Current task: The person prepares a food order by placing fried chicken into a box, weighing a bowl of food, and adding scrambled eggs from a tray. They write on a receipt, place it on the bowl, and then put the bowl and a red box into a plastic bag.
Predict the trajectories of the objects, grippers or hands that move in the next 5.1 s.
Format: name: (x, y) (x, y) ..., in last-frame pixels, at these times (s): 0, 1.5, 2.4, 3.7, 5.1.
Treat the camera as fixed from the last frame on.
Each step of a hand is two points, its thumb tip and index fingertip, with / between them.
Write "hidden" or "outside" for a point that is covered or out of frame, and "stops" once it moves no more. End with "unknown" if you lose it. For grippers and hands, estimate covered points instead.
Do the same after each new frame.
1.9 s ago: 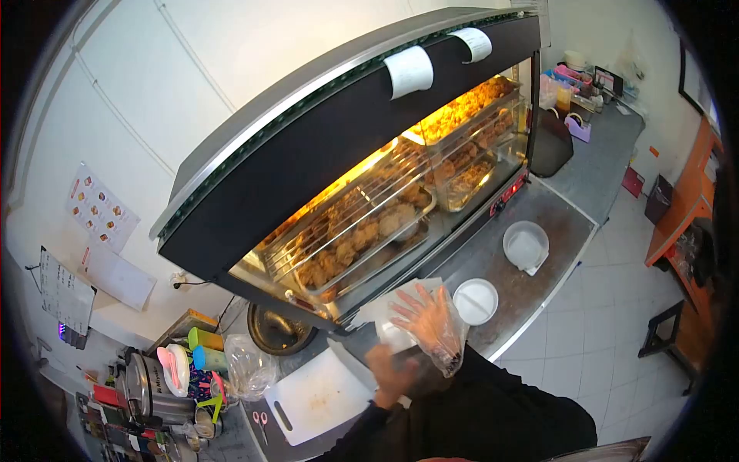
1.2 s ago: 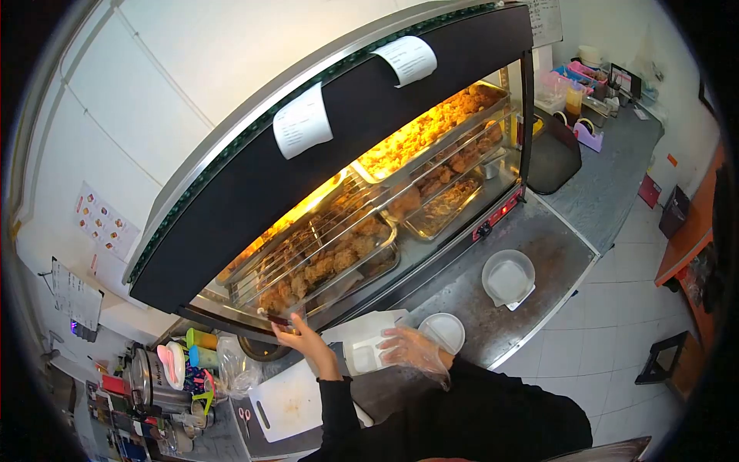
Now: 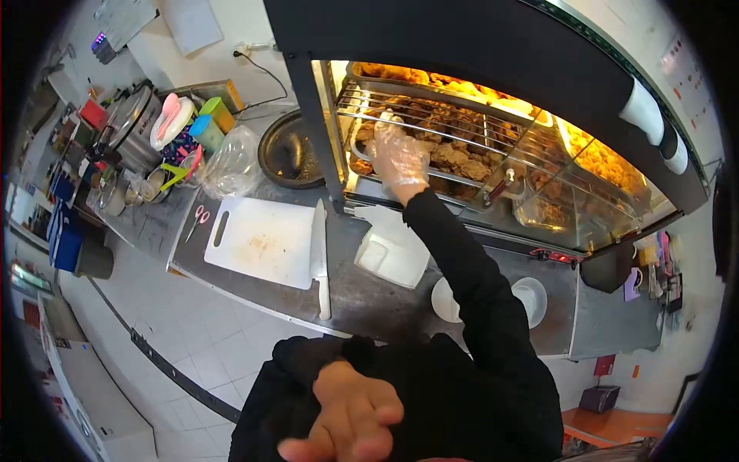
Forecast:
fried chicken piece: hidden (377, 144) (364, 238) hidden (398, 262)
dark stone pestle: (298, 156) (298, 156) (298, 156) (359, 238) (409, 234)
left hand: (256, 434)/(334, 460) (294, 256)/(308, 252) (225, 261)/(228, 259) (226, 280)/(236, 287) (222, 275)/(227, 291)
right hand: (378, 147)/(386, 142) (375, 142)/(374, 134) (350, 232)/(356, 228) (348, 251)/(371, 236) (391, 236)/(416, 228)

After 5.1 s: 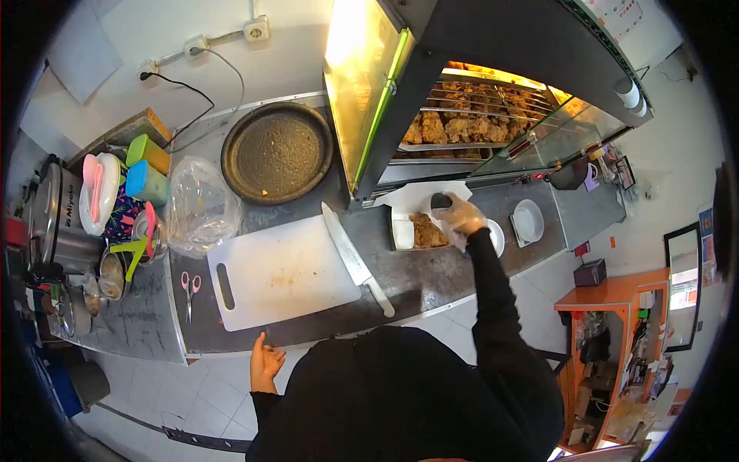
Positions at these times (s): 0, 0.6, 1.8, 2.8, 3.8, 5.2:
dark stone pestle: (440, 204) (431, 222) hidden hidden hidden hidden
sliding glass door with handle: (540, 139) (540, 139) (540, 139) (482, 125) (410, 109) (410, 109)
sliding glass door with handle: (584, 129) (584, 129) (584, 129) (584, 129) (584, 146) (538, 130)
left hand: (262, 335)/(273, 347) (258, 330)/(272, 347) (502, 214)/(511, 201) (498, 162)/(499, 156) (599, 173)/(605, 165) (572, 157)/(577, 151)
right hand: (434, 213)/(444, 197) (424, 231)/(437, 217) (524, 259)/(513, 255) (516, 244)/(512, 241) (559, 214)/(554, 214) (566, 150)/(561, 147)

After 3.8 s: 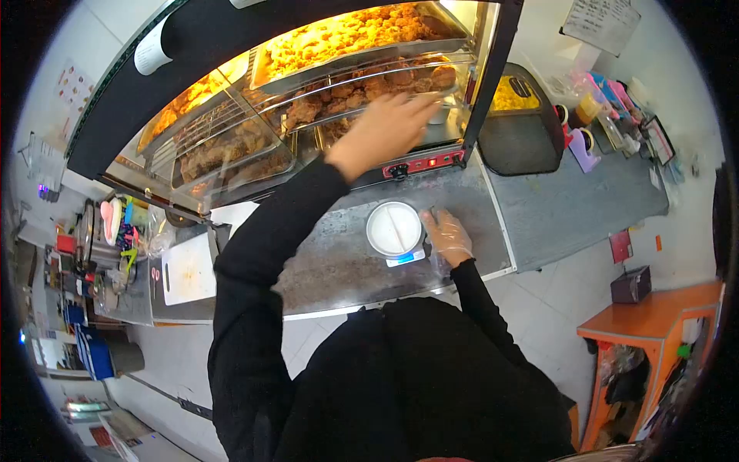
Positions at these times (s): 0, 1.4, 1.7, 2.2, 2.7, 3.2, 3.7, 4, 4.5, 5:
steel food pan: hidden (433, 113) (432, 117) (441, 147) (450, 174) (475, 233) (470, 222) stops
steel pan lid: hidden (429, 107) (423, 106) (427, 116) (437, 133) (475, 207) (377, 216) (319, 259) stops
black serving ladle: hidden hidden (458, 115) (477, 163) (486, 177) (502, 247) (491, 238) (489, 227) (484, 232) (483, 245)
sliding glass door with handle: (364, 98) (294, 115) (298, 125) stops
left hand: (422, 130)/(435, 107) (330, 129)/(330, 115) (348, 128)/(347, 116) (418, 134)/(417, 120) (437, 141)/(427, 138) (470, 207)/(463, 193) (372, 223)/(361, 219) (320, 264)/(313, 267) (392, 275)/(389, 269) (459, 266)/(458, 252)
right hand: (425, 218)/(438, 217) (448, 111)/(442, 110) (451, 127)/(449, 124) (461, 154)/(455, 156) (473, 174)/(467, 174) (496, 243)/(489, 240) (494, 250)/(504, 243) (498, 237)/(501, 233) (492, 242)/(493, 237) (497, 245)/(495, 245)

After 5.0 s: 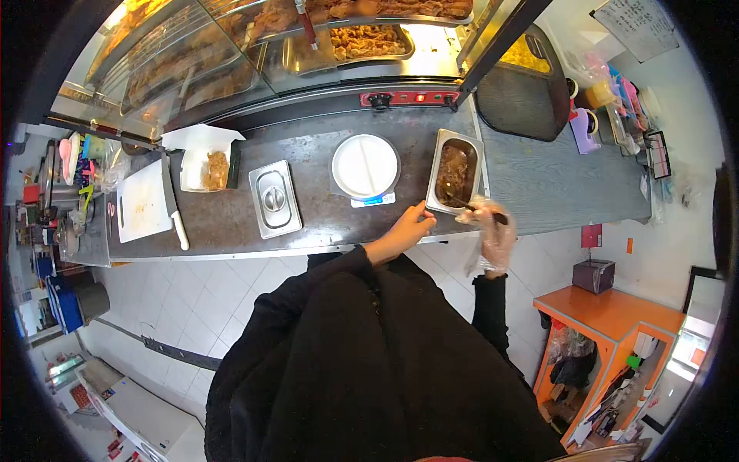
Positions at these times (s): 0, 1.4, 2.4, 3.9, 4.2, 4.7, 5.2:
black serving ladle: (468, 206) (471, 196) (459, 187) (486, 173) (481, 176) (462, 170) (388, 179)
left hand: (433, 222)/(434, 204) (431, 222)/(426, 198) (414, 220)/(412, 203) (392, 242)/(386, 217) (393, 241)/(387, 218) (388, 239)/(383, 221) (330, 177)/(322, 166)
right hand: (484, 210)/(482, 208) (490, 194)/(486, 194) (479, 195)/(471, 190) (517, 210)/(509, 206) (513, 210)/(505, 205) (503, 195)/(493, 192) (402, 214)/(401, 211)

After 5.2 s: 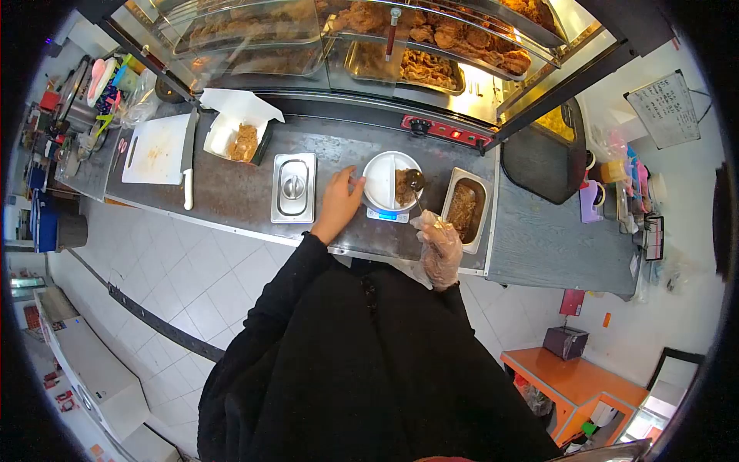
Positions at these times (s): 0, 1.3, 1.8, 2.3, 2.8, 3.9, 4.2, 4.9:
black serving ladle: (419, 196) (477, 210) (483, 223) (482, 224) (478, 220) (486, 218) stops
right hand: (423, 232)/(424, 228) (483, 233)/(485, 226) (501, 235)/(497, 231) (509, 250)/(502, 244) (493, 233)/(488, 227) (511, 239)/(507, 233) (512, 237)/(506, 230) (516, 250)/(508, 242)

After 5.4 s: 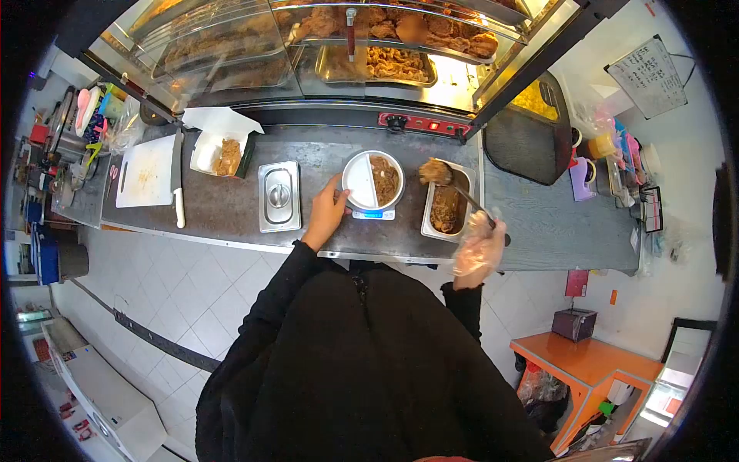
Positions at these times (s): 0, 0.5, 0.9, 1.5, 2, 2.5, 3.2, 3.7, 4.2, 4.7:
steel food pan: (447, 202) (447, 202) (447, 202) (447, 202) (447, 202) (447, 202) (447, 202) (455, 150) (465, 98) (460, 86)
steel pan lid: (278, 196) (278, 196) (278, 196) (278, 195) (267, 198) (364, 169) (453, 195) (467, 134) (475, 81) (463, 76)
black serving ladle: (468, 198) (410, 189) (451, 200) (459, 226) (459, 226) (459, 226) (459, 253) (479, 207) (485, 147) hidden
left hand: (347, 193)/(343, 175) (348, 191)/(344, 174) (348, 191)/(344, 175) (311, 190)/(297, 185) (270, 200)/(262, 204) (368, 170)/(353, 173) (458, 193)/(450, 189) (476, 139)/(454, 136) (481, 98)/(466, 98) (395, 64)/(367, 41)
right hand: (504, 226)/(493, 218) (427, 209)/(425, 202) (486, 223)/(479, 214) (457, 232)/(441, 232) (458, 238)/(447, 237) (458, 235)/(445, 234) (452, 232)/(440, 236) (469, 181)/(454, 183) (476, 122)/(465, 124) (467, 86)/(458, 82)

